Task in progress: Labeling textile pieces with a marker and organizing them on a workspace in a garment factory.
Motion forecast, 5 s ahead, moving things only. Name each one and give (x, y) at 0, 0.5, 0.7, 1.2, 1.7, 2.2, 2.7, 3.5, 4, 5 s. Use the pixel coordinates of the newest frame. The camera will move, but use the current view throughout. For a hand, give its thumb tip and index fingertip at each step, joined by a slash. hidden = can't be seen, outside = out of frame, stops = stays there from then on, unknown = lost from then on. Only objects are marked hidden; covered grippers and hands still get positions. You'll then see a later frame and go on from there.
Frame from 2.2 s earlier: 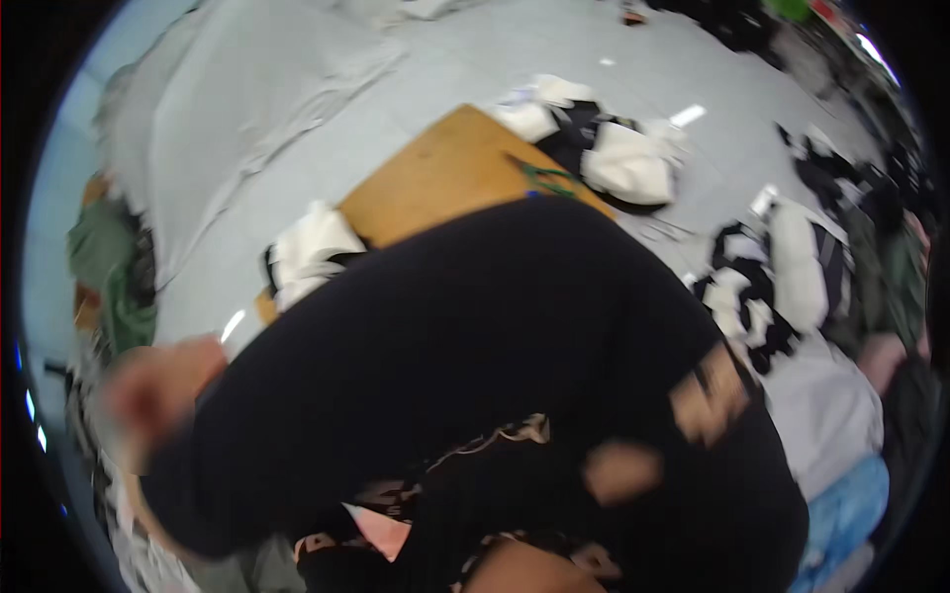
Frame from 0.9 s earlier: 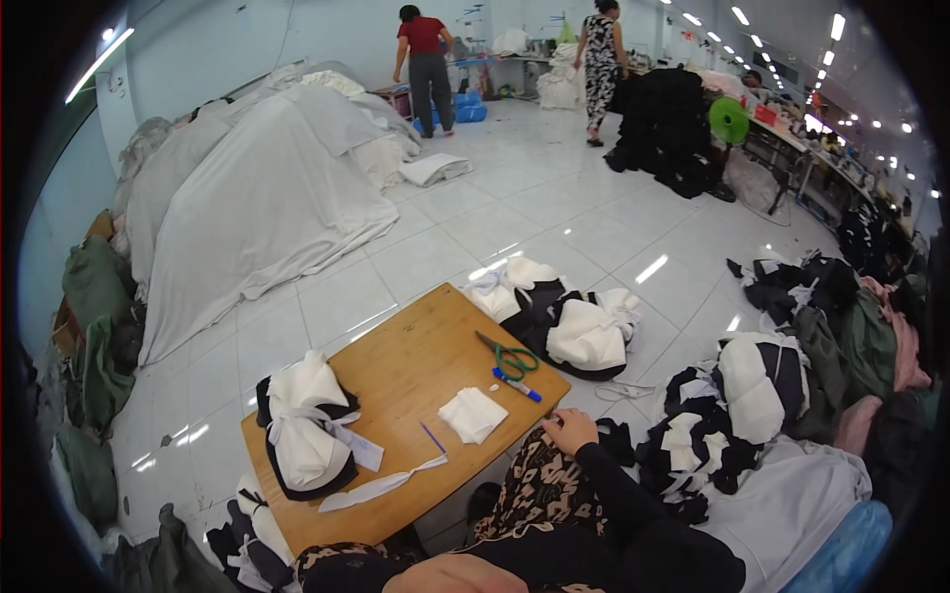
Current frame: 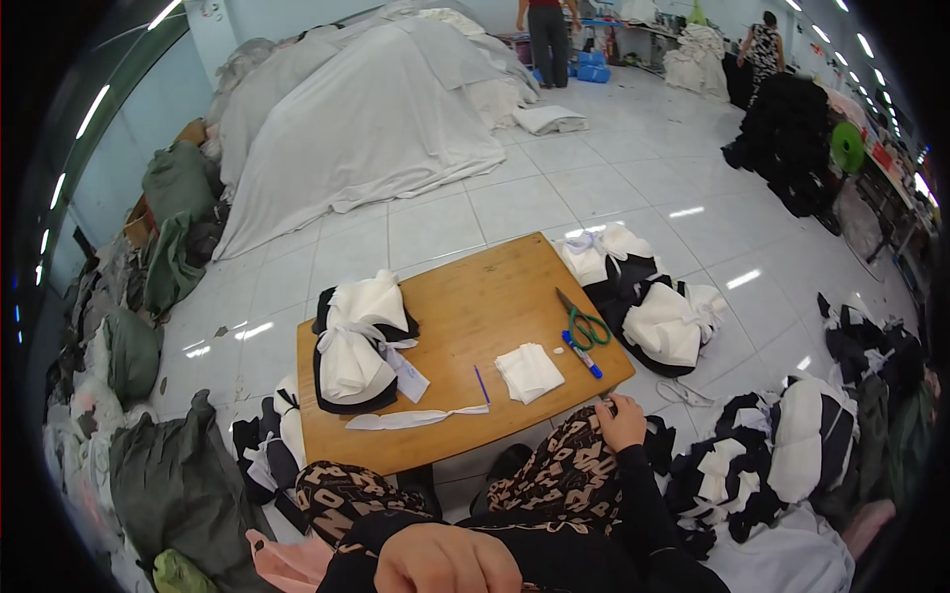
tied bundle of black and white fabric: (361, 342) (361, 342) (361, 342) (361, 342) (351, 340) (344, 324) (326, 335) (360, 349) stops
left hand: outside (499, 570)/(534, 531) (489, 589)/(513, 577) (391, 519)/(407, 521) (341, 382)/(327, 372) (320, 339)/(309, 306) (294, 258)/(296, 220) (344, 367)/(338, 357) (349, 359)/(350, 332) (401, 379)/(405, 356)
right hand: (602, 406)/(614, 397) (601, 406)/(613, 392) (594, 414)/(606, 395) (507, 420)/(506, 399) (403, 341)/(391, 305) (367, 317)/(382, 280) (348, 345)/(361, 271) (518, 351)/(523, 335) (455, 376)/(442, 388) (592, 349)/(600, 348)

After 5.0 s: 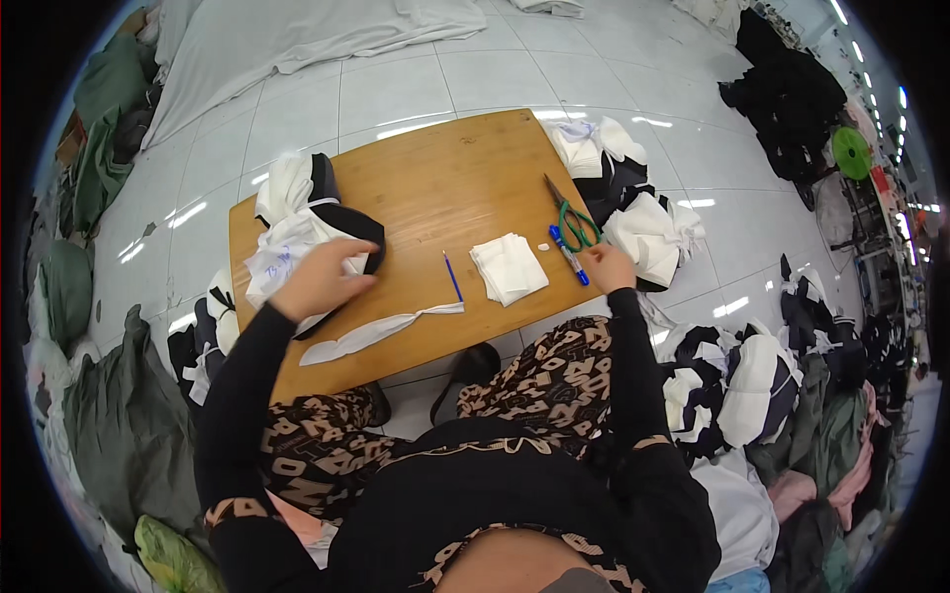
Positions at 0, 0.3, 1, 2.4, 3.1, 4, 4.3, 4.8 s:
blue marker: (568, 255) (561, 260) (546, 287) (629, 315) (576, 277) (556, 277) stops
blue marker cap: (555, 234) (551, 246) (538, 258) (474, 277) hidden hidden hidden hidden
left hand: (371, 282)/(375, 250) (455, 237)/(445, 224) (525, 302)/(529, 281) (465, 261)/(480, 286) (508, 290)/(499, 277) (507, 295)/(494, 265) stops
right hand: (587, 255)/(595, 254) (573, 278)/(580, 272) (530, 278)/(531, 266) (605, 292)/(607, 287) (563, 255)/(561, 253) (537, 260)/(540, 261) stops

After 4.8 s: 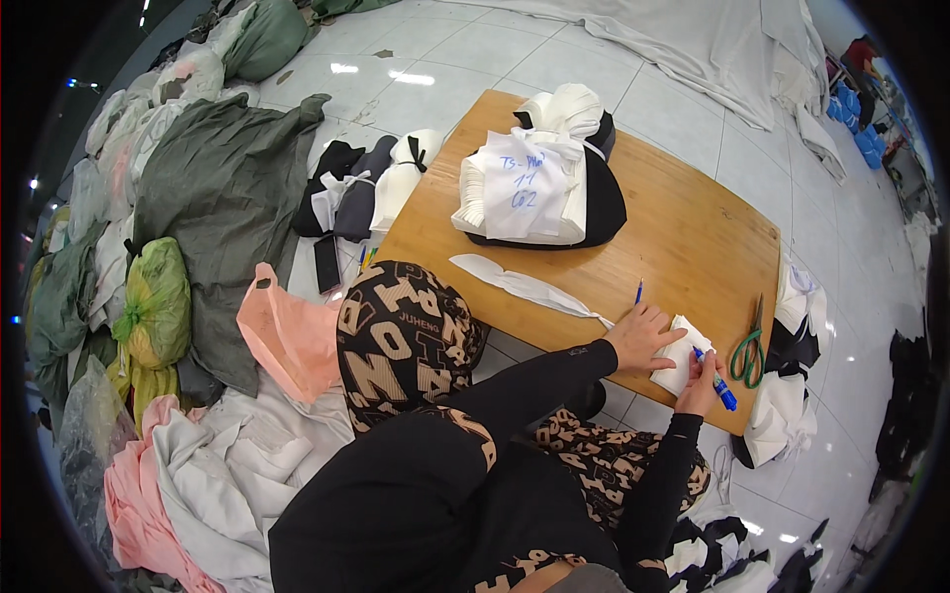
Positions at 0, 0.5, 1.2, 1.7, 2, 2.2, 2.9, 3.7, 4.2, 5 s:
blue marker: (717, 381) (717, 379) (723, 375) (736, 385) (735, 383) (735, 379) (730, 376) (732, 374) (739, 390) (729, 376)
white cloth tag with blue writing: (325, 208) (325, 208) (325, 208) (331, 210) (347, 200) (350, 211) (317, 202) (356, 218) stops
left hand: (673, 366)/(684, 331) (669, 364)/(678, 331) (271, 189)/(272, 181) (329, 229)/(328, 218) (356, 215)/(356, 213) (374, 224)/(374, 221) (302, 210)/(303, 206) (324, 208)/(332, 204) (356, 198)/(356, 192) (336, 199)/(338, 192)
right hand: (712, 356)/(710, 357) (716, 356)/(714, 355) (723, 354)/(716, 354) (739, 359)/(727, 360) (740, 355)/(730, 359) (738, 353)/(728, 358) (737, 352)/(724, 358) (737, 352)/(724, 355) (742, 363)/(730, 362) (735, 353)/(723, 354)

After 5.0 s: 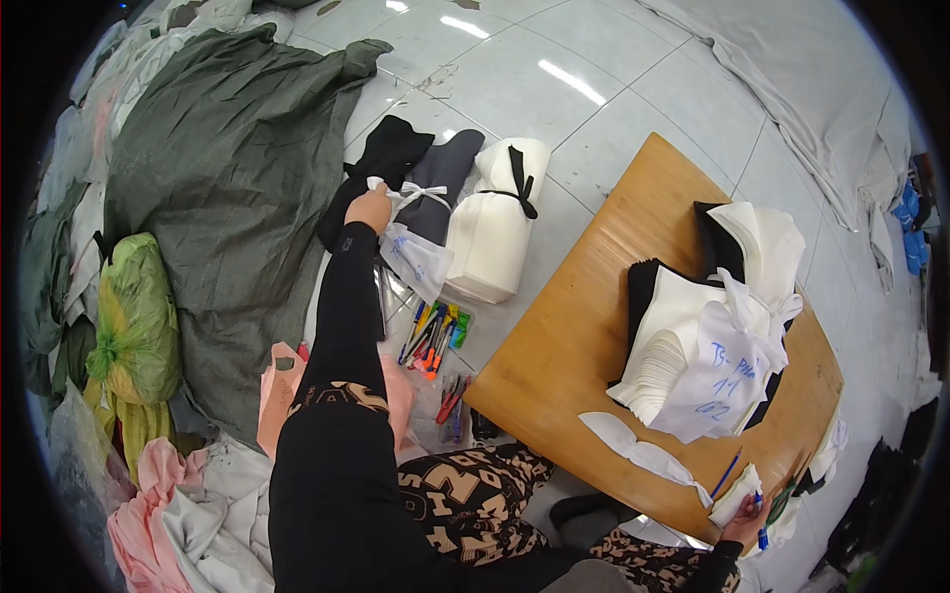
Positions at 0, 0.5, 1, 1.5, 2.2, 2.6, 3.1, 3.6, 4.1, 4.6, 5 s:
blue marker: (760, 522) (762, 514) (754, 504) (753, 507) (747, 526) (747, 510) (744, 508) (747, 510) stops
small white cloth tag with blue writing: (377, 185) (366, 204) (371, 207) stops
left hand: (383, 207)/(386, 195) (345, 220)/(345, 218) (425, 192)/(421, 180) (723, 505)/(729, 497) (723, 508)/(737, 489) (717, 510)/(735, 486) (716, 509)/(734, 482) (715, 512)/(732, 483) (715, 511)/(732, 483) (714, 513)/(728, 489) (714, 510)/(734, 482)
right hand: (772, 505)/(763, 500) (772, 498)/(763, 491) (748, 484)/(754, 478) (762, 489)/(757, 490) (750, 505)/(748, 507) (746, 492)/(740, 501) (743, 491)/(737, 501) (748, 493)/(742, 504) stops

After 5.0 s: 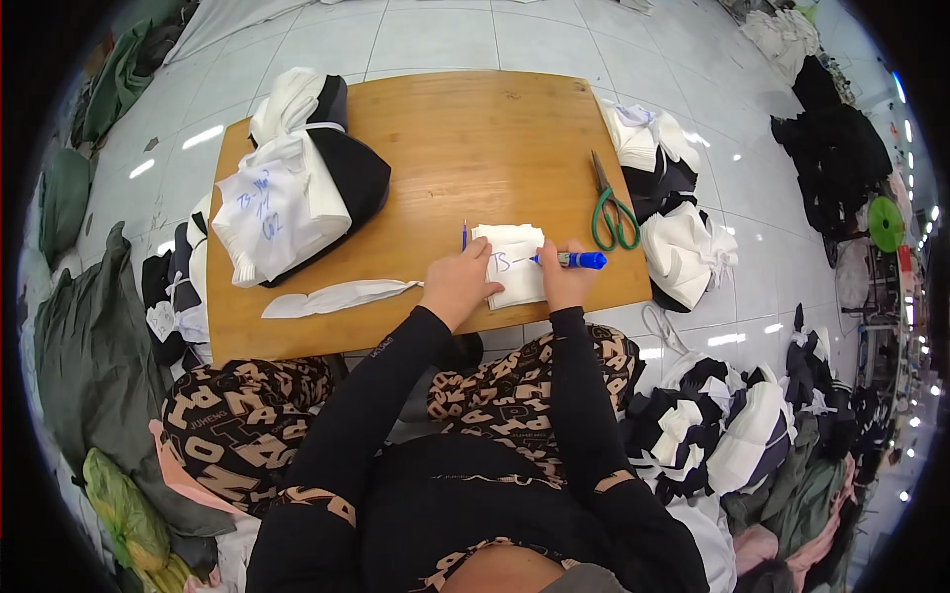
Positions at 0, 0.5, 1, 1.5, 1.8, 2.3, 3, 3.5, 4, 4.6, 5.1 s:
blue marker: (572, 259) (566, 255) (576, 287) (572, 276) (564, 275) (572, 271) (578, 286) (544, 282) (555, 280) (570, 284) (611, 286)
white fabric label marked TS-P 22: (512, 268) (512, 268) (512, 268) (512, 268) (512, 268) (512, 268) (512, 268) (512, 268) (512, 268) (512, 268) (526, 238)
right hand: (544, 243)/(550, 257) (546, 239)/(554, 254) (557, 265)/(563, 258) (543, 259)/(548, 269) (540, 259)/(545, 270) (549, 254)/(556, 267) (547, 266)/(556, 272) (519, 264)/(528, 276) (531, 262)/(540, 276) (549, 265)/(554, 278) (603, 262)/(603, 273)

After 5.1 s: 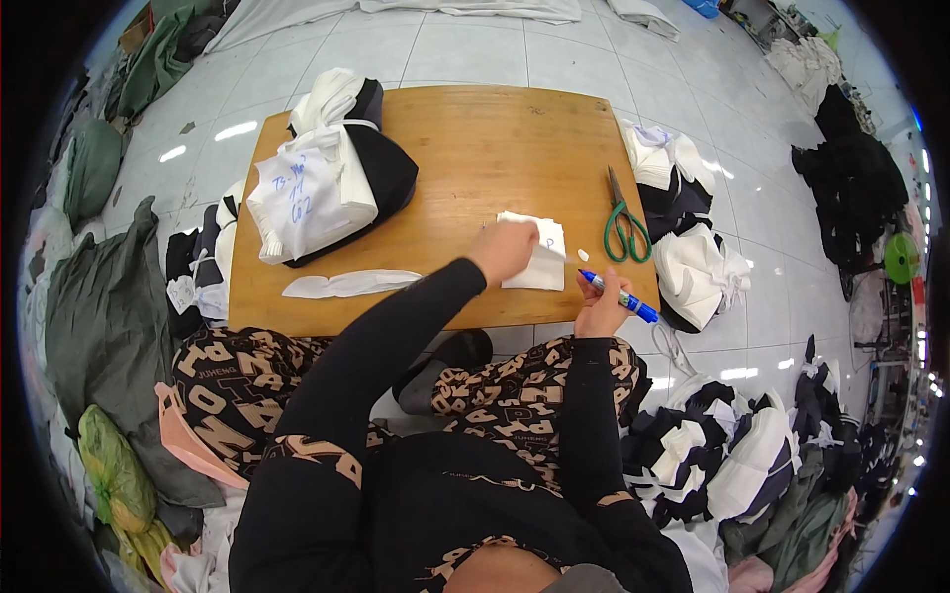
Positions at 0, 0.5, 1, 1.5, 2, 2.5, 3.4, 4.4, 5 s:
blue marker: (619, 295) (580, 280) (588, 274) (556, 269) (562, 266) (574, 274) (595, 275) (581, 288) (591, 290)
white fabric label marked TS-P 22: (540, 243) (510, 183) stops
left hand: (530, 240)/(531, 240) (512, 225)/(513, 216) (522, 278)/(518, 248) stops
right hand: (612, 270)/(612, 282) (562, 261)/(558, 267) (563, 251)/(572, 258) (534, 253)/(544, 268) (544, 249)/(554, 265) (560, 255)/(566, 268) (581, 253)/(587, 270) (561, 266)/(567, 281) (571, 268)/(577, 284)

